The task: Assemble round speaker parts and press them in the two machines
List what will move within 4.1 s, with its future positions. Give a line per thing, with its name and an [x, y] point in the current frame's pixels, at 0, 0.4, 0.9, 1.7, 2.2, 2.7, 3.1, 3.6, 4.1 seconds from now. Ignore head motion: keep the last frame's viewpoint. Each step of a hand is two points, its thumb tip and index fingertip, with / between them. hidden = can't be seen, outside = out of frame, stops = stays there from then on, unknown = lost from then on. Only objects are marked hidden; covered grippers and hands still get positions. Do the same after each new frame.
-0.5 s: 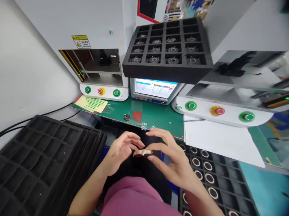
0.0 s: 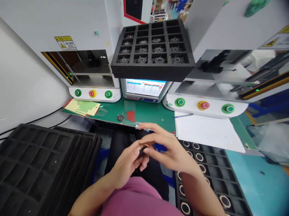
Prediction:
round rose-gold and black casing: [143, 149] [141, 144] [142, 145] [143, 144] [143, 144] [145, 144] [146, 145] [145, 147] [147, 150]
left hand: [139, 146]/[153, 147] [138, 136]/[152, 132] [138, 138]/[156, 134] [141, 138]/[157, 135] [142, 145]/[152, 135] [143, 148]/[154, 135] [144, 149]/[156, 136] [143, 149]/[158, 138] [141, 147]/[159, 152]
right hand: [146, 146]/[141, 144] [159, 141]/[167, 137] [160, 145]/[171, 140] [160, 141]/[171, 137] [149, 151]/[156, 147] [146, 151]/[155, 147] [146, 150]/[154, 145] [142, 154]/[149, 142] [146, 152]/[140, 141]

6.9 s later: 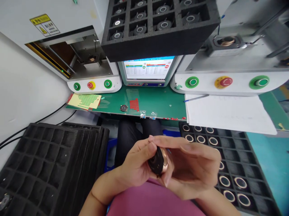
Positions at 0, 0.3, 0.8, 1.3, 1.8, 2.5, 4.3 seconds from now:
round rose-gold and black casing: [158, 161] [156, 163] [145, 150] [160, 126] [163, 123] [152, 96] [154, 95]
round rose-gold and black casing: [124, 108] [124, 108] [124, 108] [123, 108] [123, 107] [140, 96] [140, 94]
round rose-gold and black casing: [92, 59] [92, 59] [92, 59] [92, 59] [92, 59] [92, 59] [95, 79]
round rose-gold and black casing: [225, 41] [225, 41] [225, 41] [225, 41] [225, 41] [225, 41] [242, 70]
left hand: [150, 141]/[165, 170] [150, 142]/[162, 170] [146, 134]/[153, 153] [125, 111]/[124, 103] [125, 109]/[124, 107] [142, 92]/[142, 92] [103, 83]/[104, 81]
right hand: [158, 177]/[187, 148] [156, 180]/[178, 165] [141, 164]/[159, 155] [157, 130]/[170, 128] [160, 127]/[171, 126] [148, 96]/[149, 92] [232, 69]/[240, 66]

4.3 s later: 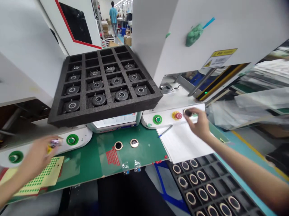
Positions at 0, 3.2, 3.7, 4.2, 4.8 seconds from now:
round rose-gold and black casing: [134, 143] [170, 88] hidden hidden [166, 92]
round rose-gold and black casing: [54, 144] [101, 154] stops
round rose-gold and black casing: [189, 113] [173, 140] stops
right hand: [183, 113]/[186, 110] [170, 85]/[171, 83] [161, 85]/[161, 84] [161, 83]/[161, 82] [116, 136]/[118, 135]

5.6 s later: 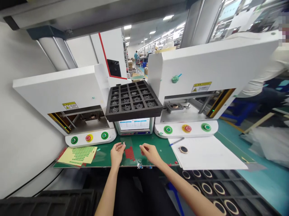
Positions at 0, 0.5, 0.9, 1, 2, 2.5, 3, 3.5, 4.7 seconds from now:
round rose-gold and black casing: [122, 145] [140, 173] [144, 181] [145, 183] [144, 190] [130, 181] [131, 179] [133, 176] [145, 174]
clear protective film with blue tab: [151, 164] [151, 164] [151, 164] [151, 164] [151, 164] [151, 164] [151, 164] [151, 164] [150, 177]
left hand: [126, 142]/[124, 143] [143, 170]/[145, 166] [145, 181]/[149, 173] [146, 182]/[149, 174] [145, 187]/[148, 177] [134, 178]/[136, 169] [134, 179]/[137, 171] [135, 177]/[137, 171] [143, 168]/[148, 166]
right hand: [137, 144]/[139, 148] [146, 170]/[148, 169] [151, 175]/[154, 172] [151, 176]/[153, 174] [154, 183]/[154, 182] [160, 185]/[167, 192] [164, 162]/[163, 162] [161, 163]/[160, 164] [154, 172]/[160, 172]

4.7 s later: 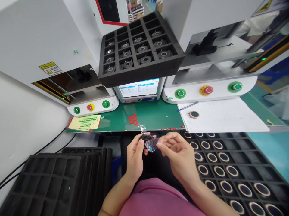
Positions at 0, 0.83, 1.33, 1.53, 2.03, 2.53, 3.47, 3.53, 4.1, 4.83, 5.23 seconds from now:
round rose-gold and black casing: [146, 142] [148, 138] [220, 142] [272, 167] [257, 164] [249, 172] stops
round rose-gold and black casing: [194, 114] [194, 114] [194, 114] [194, 114] [194, 114] [194, 110] [159, 144] [158, 144] [165, 157] [166, 158] [130, 140]
clear protective film with blue tab: [152, 145] [149, 138] hidden hidden hidden hidden hidden hidden hidden hidden hidden
left hand: [144, 138]/[149, 134] [142, 138]/[144, 133] [173, 146]/[163, 136] [163, 148]/[153, 144] [169, 149]/[159, 146] [159, 149]/[157, 150] [161, 144]/[161, 141] [160, 147]/[161, 142] [157, 159]/[166, 153] [160, 164]/[167, 156] [130, 141]/[132, 136]
right hand: [157, 142]/[165, 141] [149, 140]/[160, 138] [211, 143]/[207, 144] [252, 157]/[255, 156] [243, 163]/[250, 163] [198, 112]/[202, 111] [167, 150]/[169, 135] [172, 150]/[175, 139] [175, 160]/[188, 157] [179, 162]/[185, 167] [172, 135]/[178, 138]

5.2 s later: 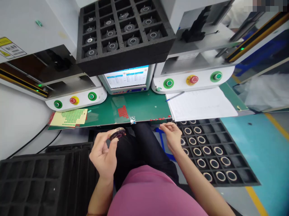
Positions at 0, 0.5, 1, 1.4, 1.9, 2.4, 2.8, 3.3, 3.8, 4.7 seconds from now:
round rose-gold and black casing: [117, 134] [122, 137] [110, 116] [112, 113] [113, 114] [111, 113] [112, 115] [144, 139] [145, 148] [146, 149]
left hand: [117, 136]/[118, 130] [120, 137]/[123, 132] [110, 112]/[113, 114] [108, 111]/[111, 108] [109, 111]/[111, 109] [108, 109]/[111, 108] [115, 114]/[115, 113] [144, 150]/[144, 125] [151, 165]/[147, 133] [152, 160]/[150, 135]
right hand: [159, 125]/[165, 127] [159, 116]/[159, 116] [128, 112]/[129, 111] [121, 110]/[122, 107] [121, 109]/[122, 106] [116, 101]/[118, 101] [140, 120]/[141, 126] [153, 135]/[153, 144] [153, 149]/[156, 160] [149, 152]/[154, 162]

